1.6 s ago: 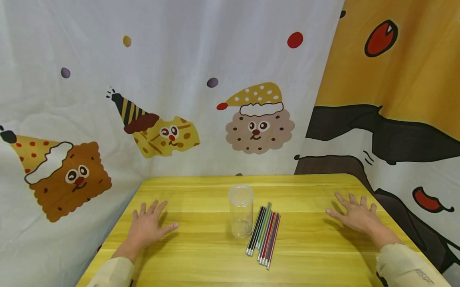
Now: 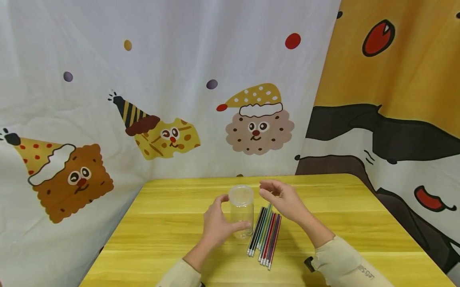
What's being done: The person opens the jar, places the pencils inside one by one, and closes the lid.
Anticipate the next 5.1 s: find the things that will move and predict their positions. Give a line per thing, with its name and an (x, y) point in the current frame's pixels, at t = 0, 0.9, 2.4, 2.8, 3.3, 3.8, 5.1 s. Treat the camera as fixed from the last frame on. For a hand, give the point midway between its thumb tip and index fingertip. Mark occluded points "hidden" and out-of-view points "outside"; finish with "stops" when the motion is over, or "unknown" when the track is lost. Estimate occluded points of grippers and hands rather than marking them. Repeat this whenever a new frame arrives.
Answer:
right hand: (262, 189) (248, 190) (244, 191) stops

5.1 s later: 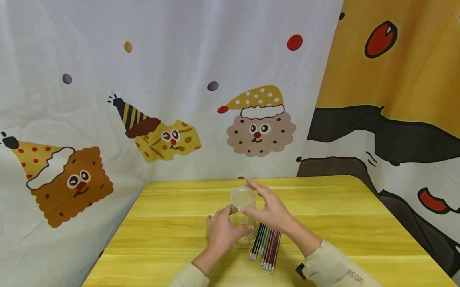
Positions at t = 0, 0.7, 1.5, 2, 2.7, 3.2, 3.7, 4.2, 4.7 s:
clear plastic jar: (244, 219) (235, 211) stops
clear round jar lid: (243, 196) (299, 184) (317, 203) stops
red striped pencil: (277, 247) (277, 247) (277, 247) (277, 247) (279, 242) (282, 231) (306, 231) (301, 217) (274, 167)
left hand: (247, 220) (239, 215) (237, 217) stops
right hand: (246, 194) (300, 182) (320, 202) (295, 206) (288, 214) (289, 211) (294, 211) (289, 198) (280, 151)

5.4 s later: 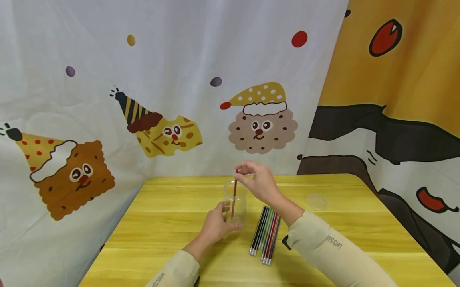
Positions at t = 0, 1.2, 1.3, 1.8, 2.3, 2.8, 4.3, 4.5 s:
blue striped pencil: (275, 239) (275, 239) (275, 239) (275, 239) (289, 239) (287, 204) (236, 200) (236, 200)
right hand: (236, 174) (243, 181) (251, 179) (282, 212) (289, 213) (277, 183) (237, 185) (238, 184)

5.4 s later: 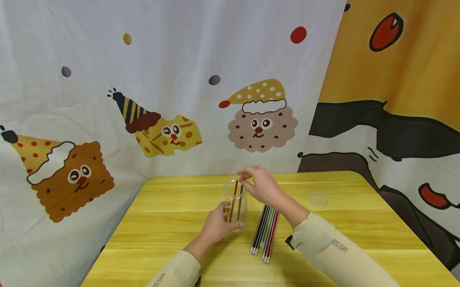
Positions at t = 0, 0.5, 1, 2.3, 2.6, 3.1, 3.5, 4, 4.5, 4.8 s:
red striped pencil: (273, 237) (273, 237) (273, 237) (301, 224) (280, 175) (233, 185) (232, 200) stops
right hand: (239, 180) (239, 178) (271, 190) (289, 198) (285, 156) (240, 164) (233, 184) (246, 171) (281, 202) (283, 210)

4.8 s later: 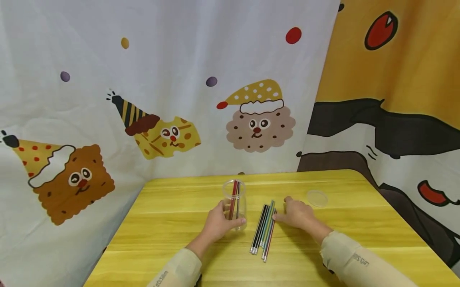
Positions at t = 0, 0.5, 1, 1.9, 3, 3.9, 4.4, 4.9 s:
red striped pencil: (271, 236) (280, 235) (295, 215) (238, 190) (236, 202) hidden hidden hidden
green striped pencil: (268, 234) (268, 234) (268, 234) (268, 234) (268, 234) (268, 234) (269, 235) (284, 241)
right hand: (282, 209) (284, 210) (283, 187) (244, 168) (236, 184) (276, 212) (276, 221) (284, 224)

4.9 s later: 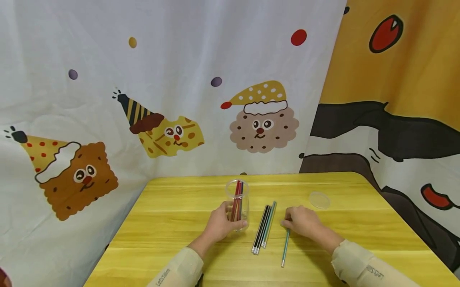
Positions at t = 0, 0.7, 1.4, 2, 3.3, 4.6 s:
green striped pencil: (286, 242) (286, 189) (240, 177) (233, 199) hidden hidden
yellow striped pencil: (270, 225) (270, 225) (270, 225) (270, 225) (270, 225) (283, 198)
right hand: (286, 225) (283, 170) (243, 158) (232, 181) (275, 195) (282, 175)

